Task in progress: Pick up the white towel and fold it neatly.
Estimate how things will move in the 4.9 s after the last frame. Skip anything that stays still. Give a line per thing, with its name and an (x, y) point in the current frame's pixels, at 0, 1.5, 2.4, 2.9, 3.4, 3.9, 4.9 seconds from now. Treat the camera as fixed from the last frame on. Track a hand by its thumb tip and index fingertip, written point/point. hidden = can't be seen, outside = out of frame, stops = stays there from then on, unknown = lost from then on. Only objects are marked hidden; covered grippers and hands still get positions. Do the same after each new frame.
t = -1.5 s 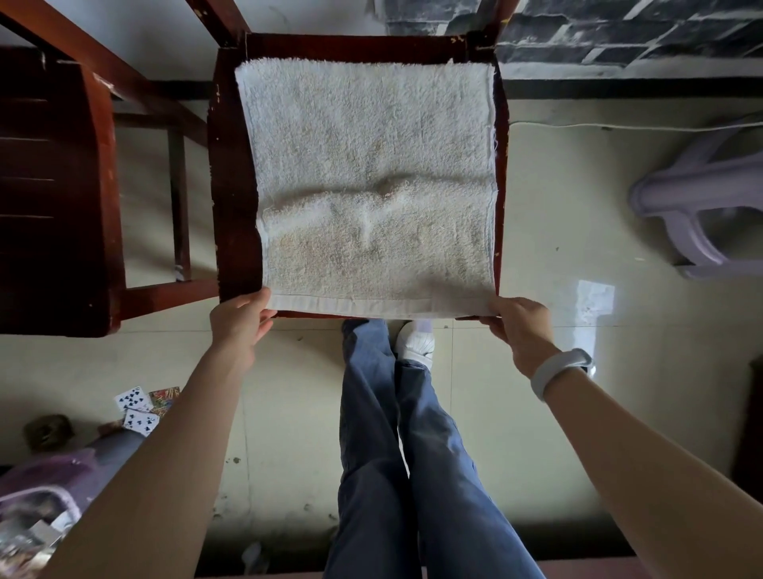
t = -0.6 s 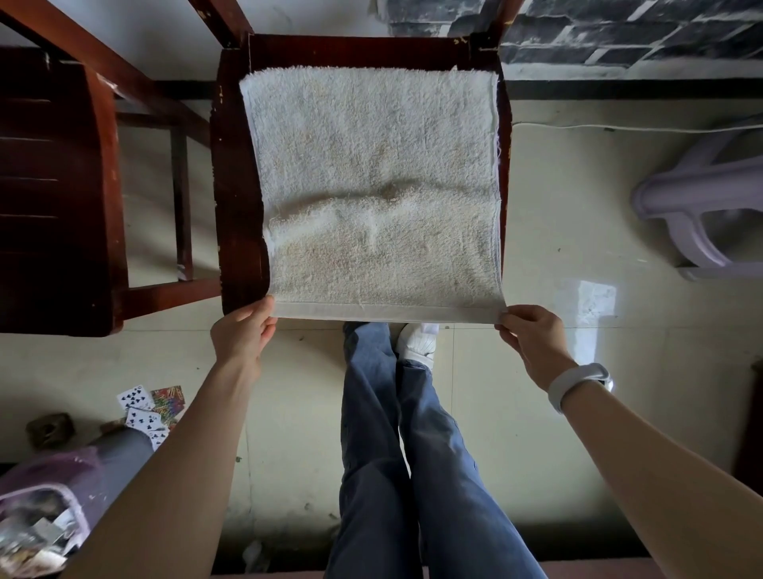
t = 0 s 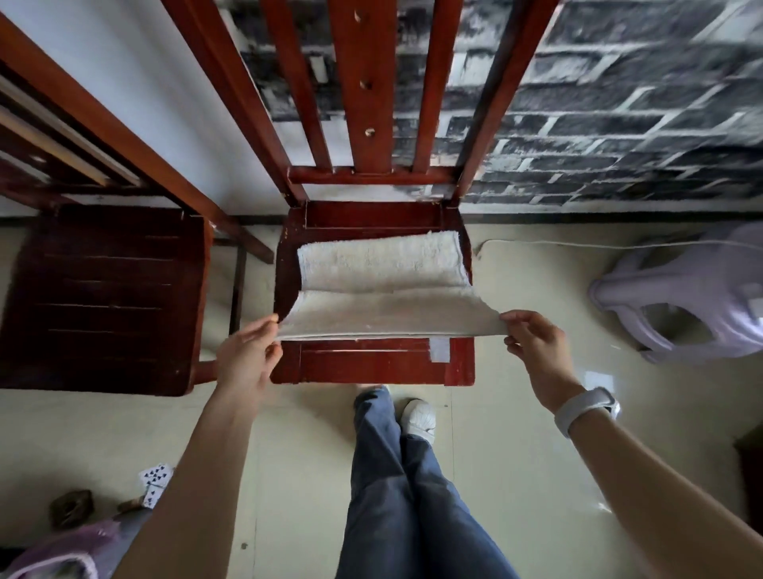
white towel: (385, 293) (408, 277) (388, 401) (367, 305) (366, 269) (368, 292) (373, 318)
left hand: (276, 322)/(277, 310) (215, 294)/(221, 272) (225, 377)/(235, 380) (266, 233)/(271, 235) (282, 193)/(286, 190) (286, 279)/(275, 272) (294, 352)/(288, 351)
right hand: (509, 322)/(501, 318) (626, 222)/(627, 227) (531, 354)/(533, 369) (459, 232)/(457, 249) (457, 197)/(453, 193) (461, 290)/(460, 282) (458, 356)/(459, 351)

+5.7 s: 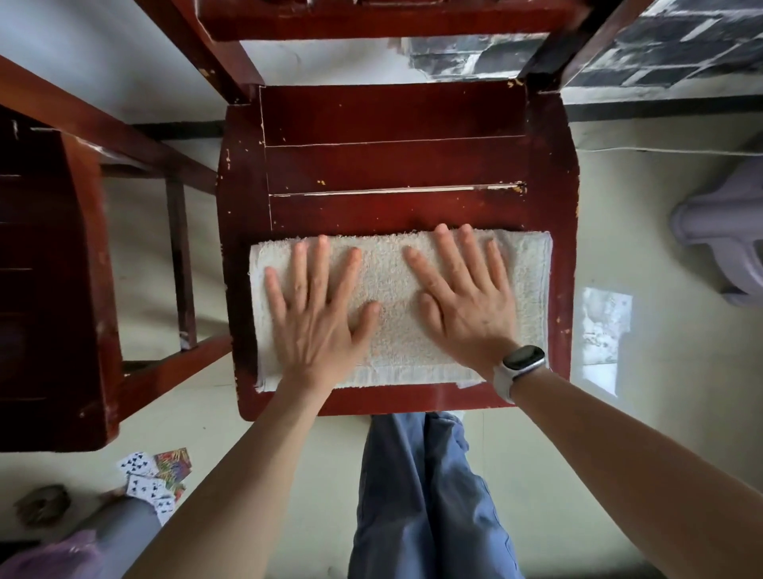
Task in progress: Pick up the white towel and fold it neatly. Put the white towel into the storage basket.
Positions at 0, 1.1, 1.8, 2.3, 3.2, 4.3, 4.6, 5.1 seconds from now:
white towel: (399, 309) (398, 310) (319, 327) (311, 332) (325, 310) (328, 319) (335, 321) outside
left hand: (371, 298)/(347, 245) (377, 335)/(345, 286) (268, 345)/(292, 345) (252, 363)/(268, 348) (304, 330)/(271, 290) (276, 285)/(267, 300) (281, 293)/(253, 275) outside/(703, 351)
right hand: (424, 285)/(414, 244) (524, 285)/(524, 297) (318, 293)/(305, 287) (274, 257)/(280, 240) (332, 301)/(314, 263) (367, 303)/(379, 293) (383, 303)/(403, 272) outside

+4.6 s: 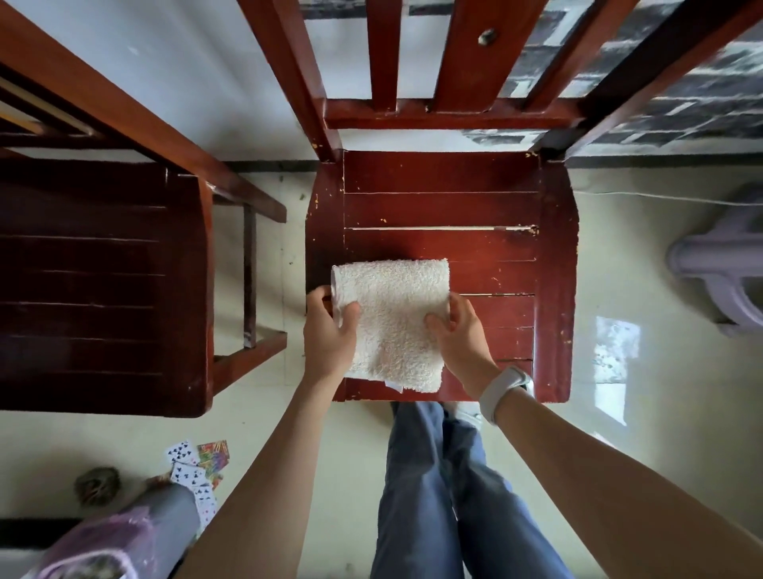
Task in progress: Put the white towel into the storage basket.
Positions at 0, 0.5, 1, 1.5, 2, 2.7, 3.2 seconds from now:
white towel: (391, 324) (709, 458) outside outside outside outside outside
left hand: (355, 301)/(333, 287) (675, 397)/(629, 335) outside outside outside outside outside
right hand: (428, 312)/(442, 290) outside outside outside outside outside outside

